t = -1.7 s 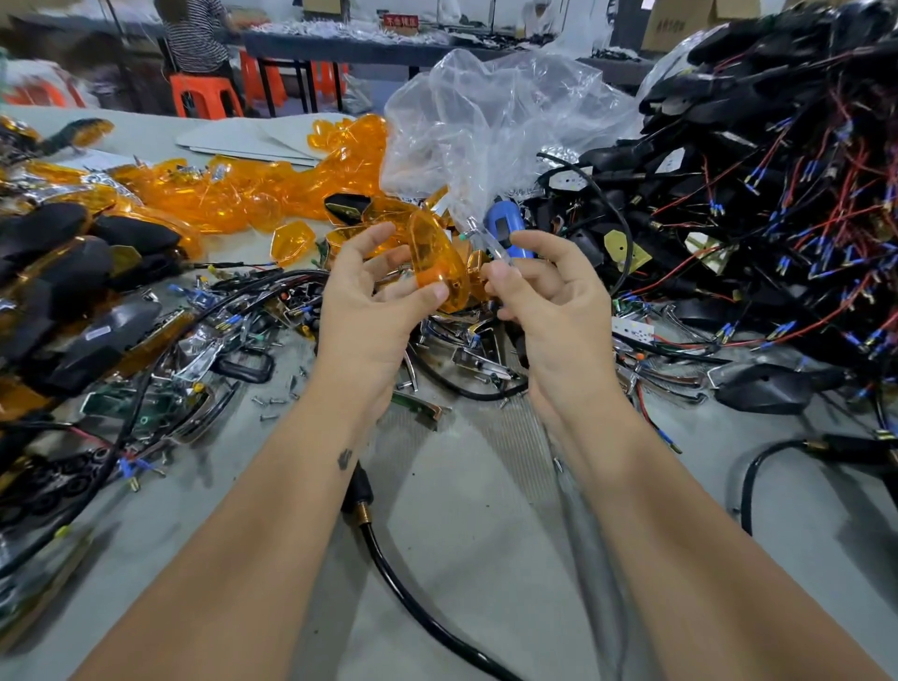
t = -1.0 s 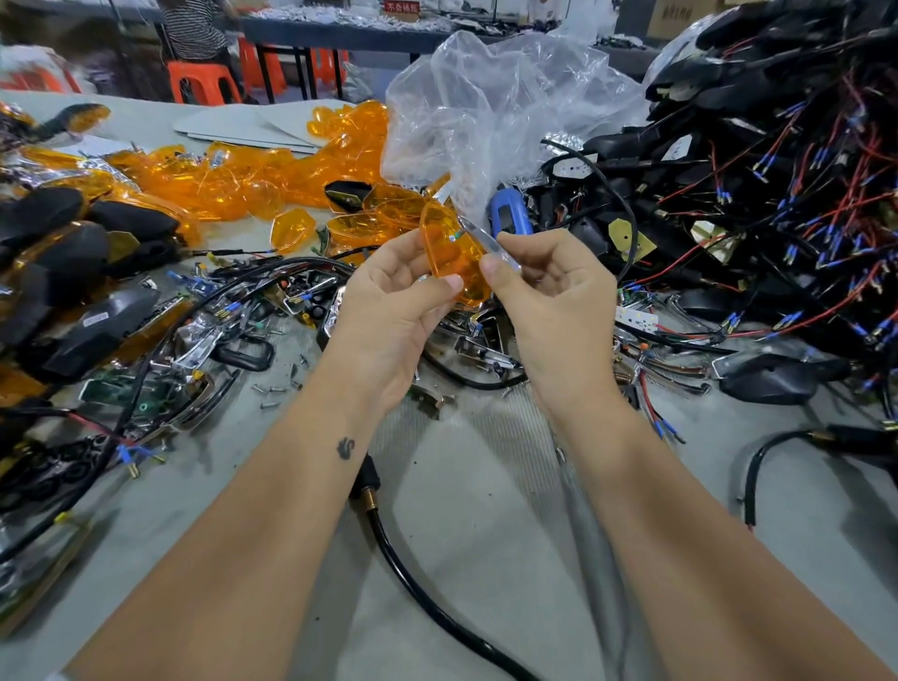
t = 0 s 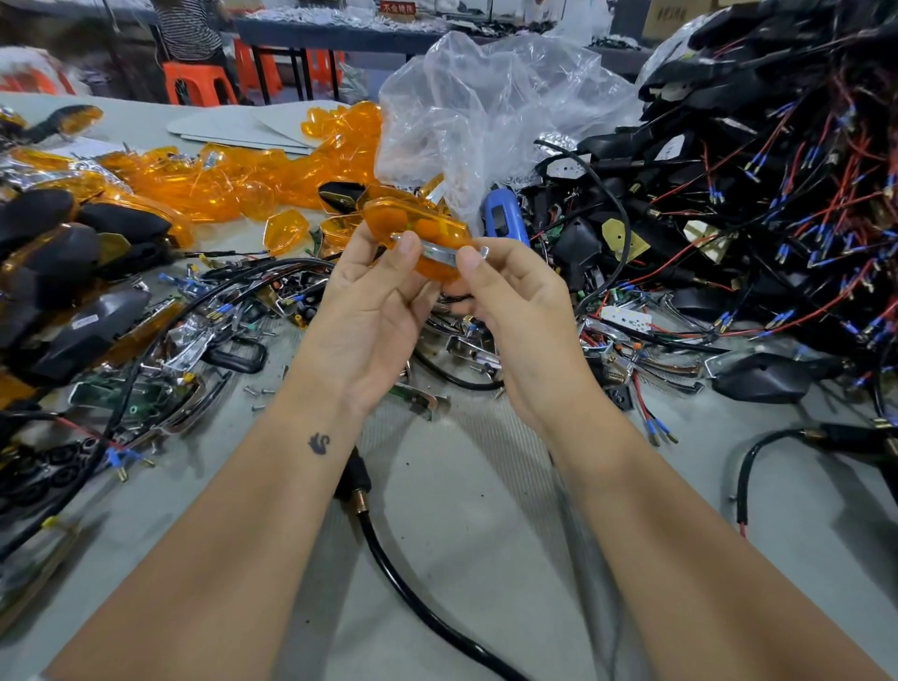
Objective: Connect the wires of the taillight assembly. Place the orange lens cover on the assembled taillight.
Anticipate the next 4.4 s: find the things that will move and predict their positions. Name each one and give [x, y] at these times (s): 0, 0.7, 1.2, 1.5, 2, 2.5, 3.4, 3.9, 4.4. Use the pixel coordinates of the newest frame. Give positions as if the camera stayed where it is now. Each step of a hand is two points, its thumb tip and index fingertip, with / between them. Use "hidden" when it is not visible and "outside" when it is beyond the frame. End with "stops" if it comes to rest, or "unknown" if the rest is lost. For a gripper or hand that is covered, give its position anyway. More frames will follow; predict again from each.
orange lens cover: [418, 236] [411, 235] [422, 242] [431, 246] [459, 280] [453, 306] [463, 296] [467, 295] [434, 334]
chrome trim strip: [443, 254] [432, 258] [440, 264] [434, 250] [466, 294] [467, 308] [475, 292] [484, 304] [449, 346]
black taillight housing with cable: hidden hidden hidden hidden hidden [330, 340] [382, 294] [386, 280] [385, 268]
chrome multi-hole LED reflector: hidden hidden hidden hidden hidden [330, 329] [383, 287] [384, 271] [385, 260]
left hand: [419, 239]/[412, 217] [415, 236]/[399, 213] [422, 236]/[412, 223] [449, 257]/[424, 222] [461, 265]/[462, 261] [281, 244]/[298, 253] [391, 237]/[402, 273] [373, 228]/[401, 237] [417, 270]/[408, 212]
right hand: [457, 259]/[454, 251] [448, 272]/[464, 260] [439, 276]/[451, 262] [450, 276]/[452, 275] [441, 302]/[451, 236] [437, 316]/[459, 258] [438, 295]/[458, 262] [424, 302]/[452, 308] [393, 346]/[436, 347]

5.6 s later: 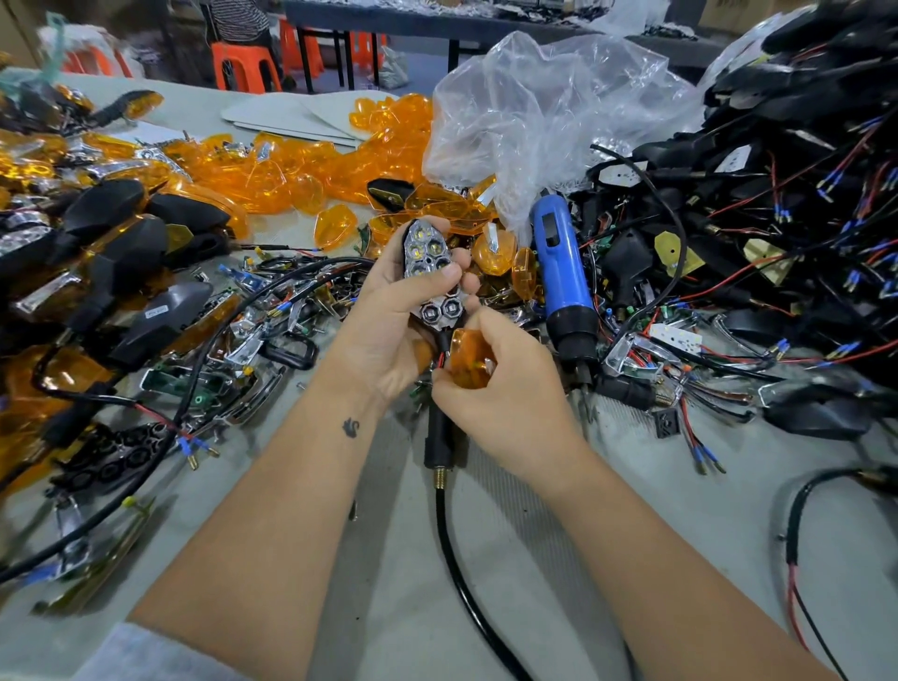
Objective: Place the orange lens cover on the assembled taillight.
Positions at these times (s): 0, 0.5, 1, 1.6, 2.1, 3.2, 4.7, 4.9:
orange lens cover: [469, 358] [514, 321] [489, 337] [491, 335] [471, 355] [480, 341] [473, 265] [478, 261]
black taillight housing with cable: [434, 284] [437, 284] [426, 274] [421, 268] [428, 281] [420, 275] [452, 279] [464, 282]
chrome multi-hole LED reflector: [434, 275] [435, 275] [423, 266] [417, 260] [428, 273] [419, 265] hidden hidden
left hand: [462, 276]/[454, 234] [412, 268]/[470, 221] [407, 258]/[442, 197] [426, 285]/[426, 189] [410, 266]/[444, 212] [429, 283]/[437, 206] [470, 250]/[482, 208] [441, 231]/[486, 206]
right hand: [432, 372]/[467, 369] [455, 325]/[510, 337] [441, 346]/[471, 343] [445, 335]/[478, 356] [440, 363]/[466, 373] [426, 346]/[457, 350] [470, 237]/[460, 220] [487, 243]/[470, 224]

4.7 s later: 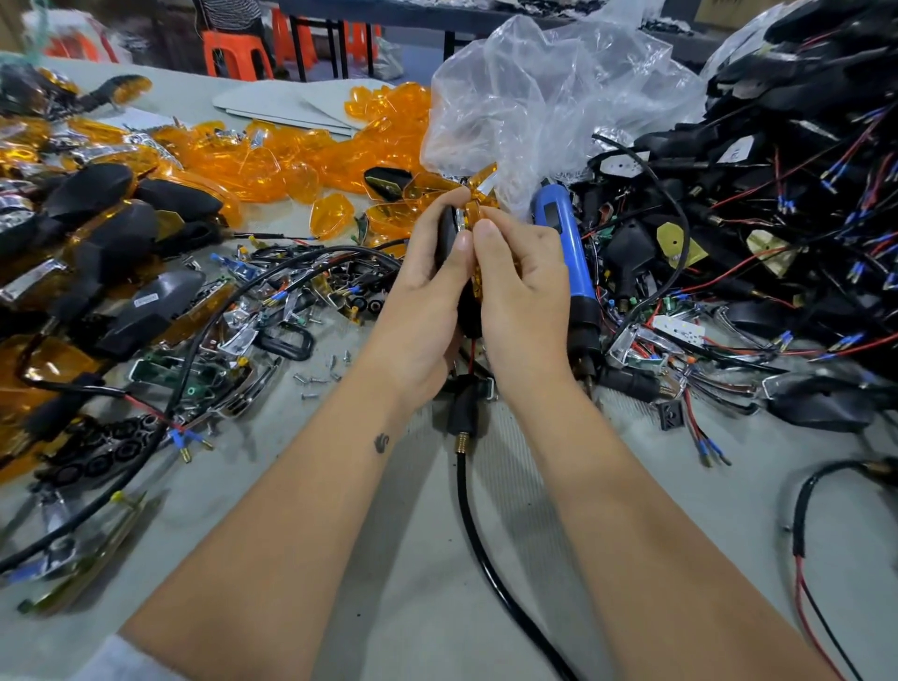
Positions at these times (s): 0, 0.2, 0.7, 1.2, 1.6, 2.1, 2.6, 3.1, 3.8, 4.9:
orange lens cover: [476, 253] [480, 249] [478, 263] [489, 254] [497, 248] [500, 245] [503, 242] hidden hidden [428, 282]
black taillight housing with cable: [455, 267] [466, 271] [465, 277] [463, 267] [480, 262] [483, 271] [495, 274] [493, 290] [464, 297] [410, 305]
left hand: [472, 237]/[485, 194] [443, 217]/[489, 193] [495, 246]/[499, 211] [425, 215]/[499, 230] [454, 233]/[490, 222] [471, 245]/[491, 219] [479, 244]/[508, 200] [479, 248]/[503, 227] [421, 199]/[502, 247] [366, 209]/[401, 251]
right hand: [473, 224]/[463, 206] [490, 231]/[472, 212] [486, 224]/[459, 192] [442, 258]/[471, 230] [471, 249]/[460, 268] [426, 285]/[459, 286] [460, 267]/[482, 238] [459, 281]/[491, 264] [443, 262]/[453, 295] [476, 236]/[457, 303]

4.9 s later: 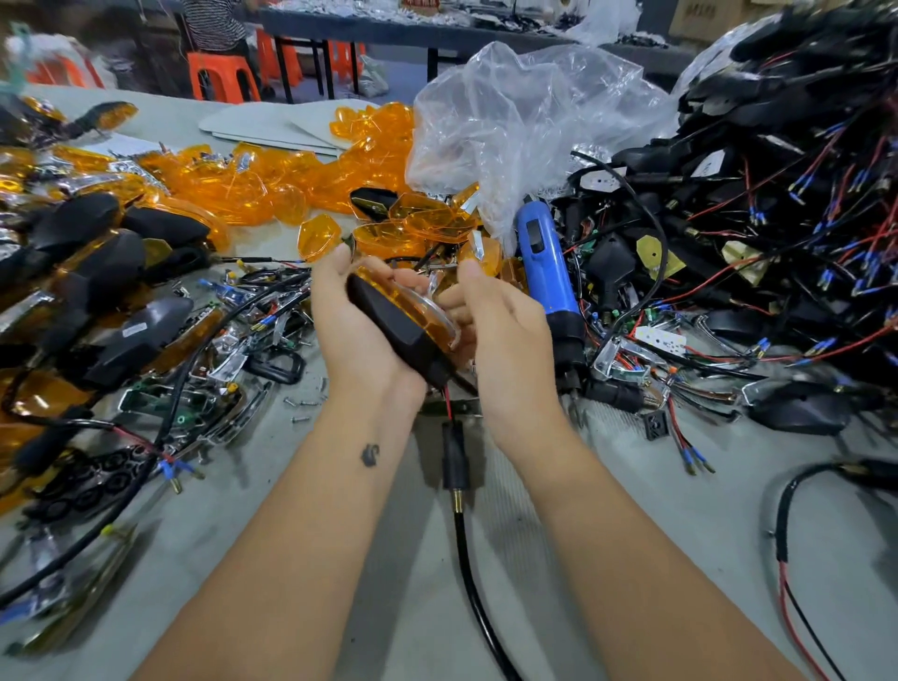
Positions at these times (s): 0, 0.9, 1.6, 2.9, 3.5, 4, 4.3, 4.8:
orange lens cover: [414, 305] [422, 313] hidden [458, 311] [469, 318] [444, 287] [435, 290] [436, 296]
chrome trim strip: [431, 310] [433, 313] hidden [461, 325] [474, 327] [456, 326] [447, 326] [431, 324]
black taillight housing with cable: [397, 327] [410, 325] [428, 323] [476, 328] [482, 329] [467, 287] [462, 291] [464, 295]
left hand: [351, 235]/[387, 276] [387, 247]/[410, 284] [400, 210]/[435, 248] [442, 268]/[452, 254] [459, 262]/[499, 265] [450, 259]/[462, 246] [438, 261]/[456, 235] [452, 268]/[463, 246]
right hand: [459, 260]/[443, 323] [401, 324]/[449, 376] [431, 272]/[470, 345] [445, 275]/[444, 299] [471, 279]/[460, 278] [435, 299]/[476, 230] [432, 319]/[464, 231] [474, 276]/[465, 232]

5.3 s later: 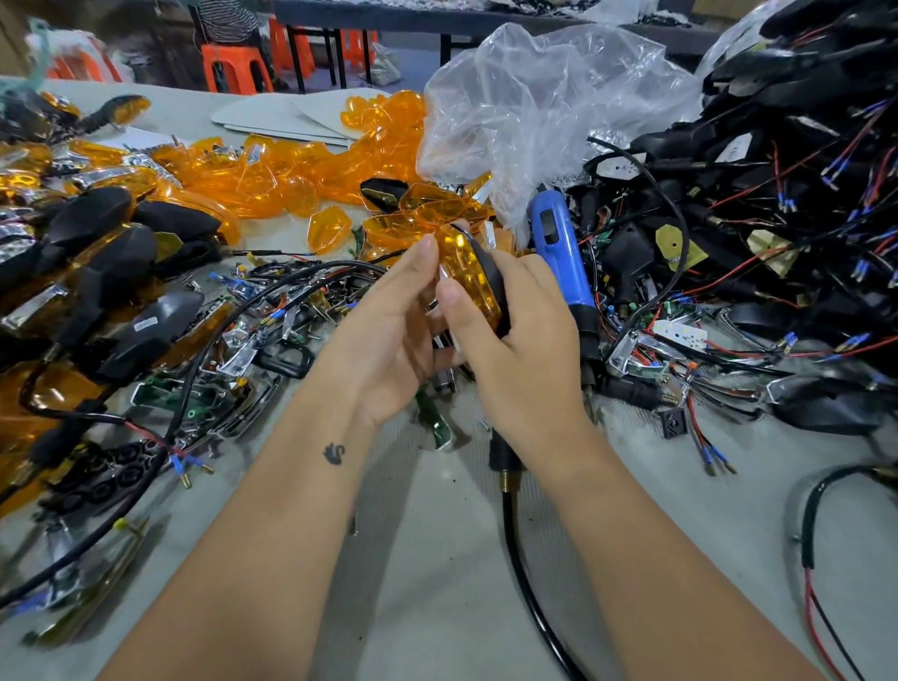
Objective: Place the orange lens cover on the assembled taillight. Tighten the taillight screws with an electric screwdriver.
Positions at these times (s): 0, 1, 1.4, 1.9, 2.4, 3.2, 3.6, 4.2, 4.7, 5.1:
orange lens cover: [467, 278] [493, 314] [509, 300] [486, 286] [515, 281] [509, 286] [515, 284] [494, 344] stops
chrome trim strip: [445, 277] [498, 329] [519, 314] [495, 295] [505, 283] [520, 264] [521, 303] [508, 318] [496, 332] [496, 332]
black taillight housing with cable: [488, 285] [494, 333] [504, 320] [459, 296] [449, 293] [415, 290] [439, 288] [385, 276] [439, 292] [445, 279]
chrome multi-hole LED reflector: hidden hidden hidden hidden [504, 275] [501, 279] [506, 268] [448, 231] [513, 254] [505, 255]
left hand: [438, 241]/[477, 240] [481, 261]/[515, 260] [497, 270]/[528, 253] [447, 269]/[477, 239] [422, 259]/[462, 257] [433, 267]/[433, 264] [491, 302]/[459, 260] [430, 261]/[411, 250] [482, 289]/[471, 275] [450, 268]/[460, 254]
right hand: [449, 274]/[455, 266] [491, 251]/[480, 296] [520, 237]/[505, 283] [432, 303]/[465, 243] [504, 257]/[487, 261] [508, 286]/[509, 232] [523, 262]/[513, 245] [488, 282]/[486, 252] [508, 259]/[519, 263] [506, 260]/[519, 239]

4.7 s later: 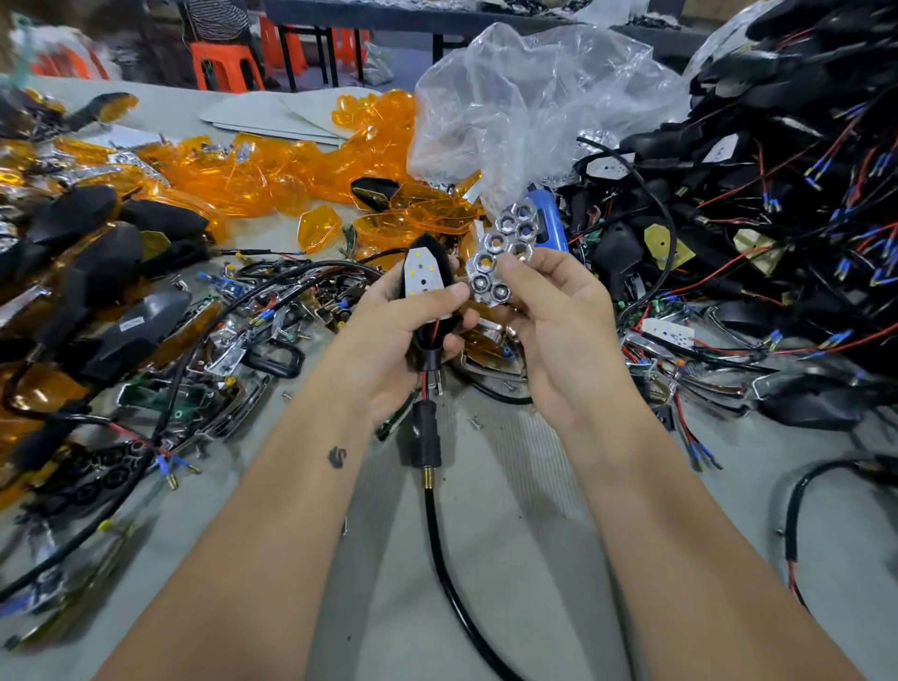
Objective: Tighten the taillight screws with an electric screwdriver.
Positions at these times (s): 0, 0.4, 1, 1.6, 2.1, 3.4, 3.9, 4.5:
black taillight housing with cable: [428, 291] [435, 279] [441, 282] [451, 290] [456, 288] [438, 292] [455, 299] [474, 317]
chrome multi-hole LED reflector: [502, 253] [494, 254] [487, 252] [463, 275] [461, 276] [441, 279] [460, 291] [483, 309]
left hand: [471, 288]/[460, 274] [440, 267]/[449, 254] [432, 250]/[457, 247] [429, 262]/[470, 246] [455, 265]/[470, 238] [449, 265]/[467, 245] [484, 308]/[467, 212] [476, 285]/[480, 227]
right hand: [498, 258]/[508, 262] [495, 259]/[507, 238] [491, 253]/[499, 253] [478, 267]/[476, 255] [467, 275]/[481, 272] [461, 282]/[467, 269] [482, 237]/[450, 265] [495, 237]/[459, 257]

